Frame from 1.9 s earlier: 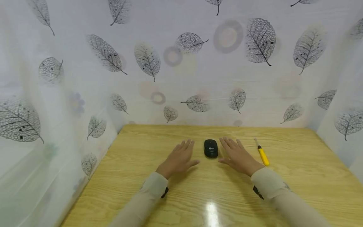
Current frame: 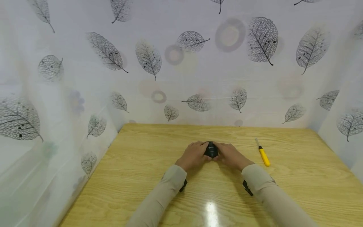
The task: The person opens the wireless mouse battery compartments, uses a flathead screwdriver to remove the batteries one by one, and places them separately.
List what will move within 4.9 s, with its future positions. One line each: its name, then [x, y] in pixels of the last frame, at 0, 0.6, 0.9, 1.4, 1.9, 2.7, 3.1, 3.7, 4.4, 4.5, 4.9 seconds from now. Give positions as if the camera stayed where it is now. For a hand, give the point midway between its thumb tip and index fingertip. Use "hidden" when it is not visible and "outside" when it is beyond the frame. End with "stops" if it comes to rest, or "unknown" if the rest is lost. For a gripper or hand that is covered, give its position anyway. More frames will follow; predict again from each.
left hand: [209, 150] [211, 153] [211, 152] [209, 151] [210, 147] [212, 142] [211, 142] [209, 141] [209, 141] [209, 141] [209, 144]
right hand: [212, 151] [213, 151] [216, 150] [216, 149] [215, 146] stops

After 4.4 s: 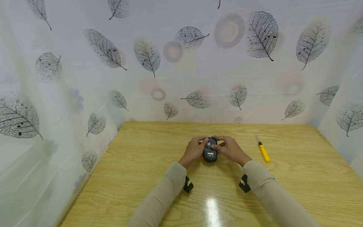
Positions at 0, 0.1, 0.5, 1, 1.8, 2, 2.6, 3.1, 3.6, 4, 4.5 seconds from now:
left hand: [208, 138] [209, 138] [209, 141] [210, 146] [209, 147] [210, 148] stops
right hand: [211, 142] [211, 142] [212, 142] [213, 143] [214, 142] [215, 142] [217, 137] [220, 137] [220, 139] stops

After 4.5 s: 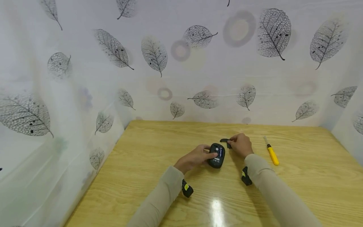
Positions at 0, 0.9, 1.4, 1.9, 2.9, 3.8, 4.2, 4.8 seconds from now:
black wireless mouse: [216, 156] [213, 153] [211, 153] [210, 154] [210, 152] stops
yellow-handled screwdriver: [271, 151] [271, 151] [271, 151] [271, 151] [272, 153] [273, 148] [272, 146] [265, 141]
left hand: [216, 151] [213, 150] [211, 151] [210, 153] [210, 150] [210, 149] stops
right hand: [229, 141] [239, 136] [256, 138] [271, 148] [275, 157] [278, 152] [277, 148] [267, 141]

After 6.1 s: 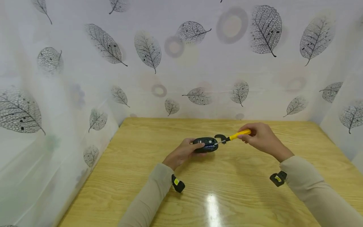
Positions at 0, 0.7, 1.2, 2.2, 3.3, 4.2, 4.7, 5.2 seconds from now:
yellow-handled screwdriver: [234, 136] [233, 138] [235, 139] [236, 144] [236, 148] [236, 148] [239, 146] [248, 141]
right hand: [239, 136] [235, 138] [239, 139] [244, 145] [243, 149] [243, 150] [246, 146] [255, 144]

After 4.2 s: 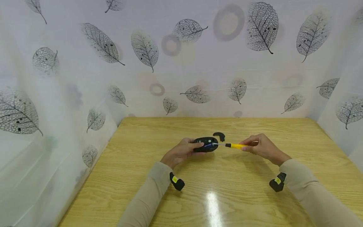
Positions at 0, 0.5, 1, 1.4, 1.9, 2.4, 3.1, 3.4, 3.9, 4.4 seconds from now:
yellow-handled screwdriver: [234, 146] [237, 143] [246, 139] [254, 137] [260, 139] [261, 143] stops
right hand: [241, 147] [244, 144] [253, 141] [260, 142] [264, 146] [264, 152] [264, 154] [263, 154] [260, 150] [239, 149]

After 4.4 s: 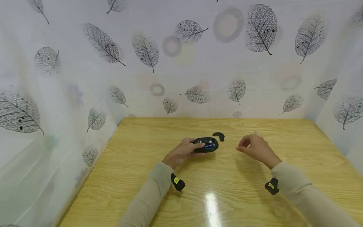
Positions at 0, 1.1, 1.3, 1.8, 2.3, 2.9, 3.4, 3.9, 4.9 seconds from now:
right hand: [238, 149] [216, 146] stops

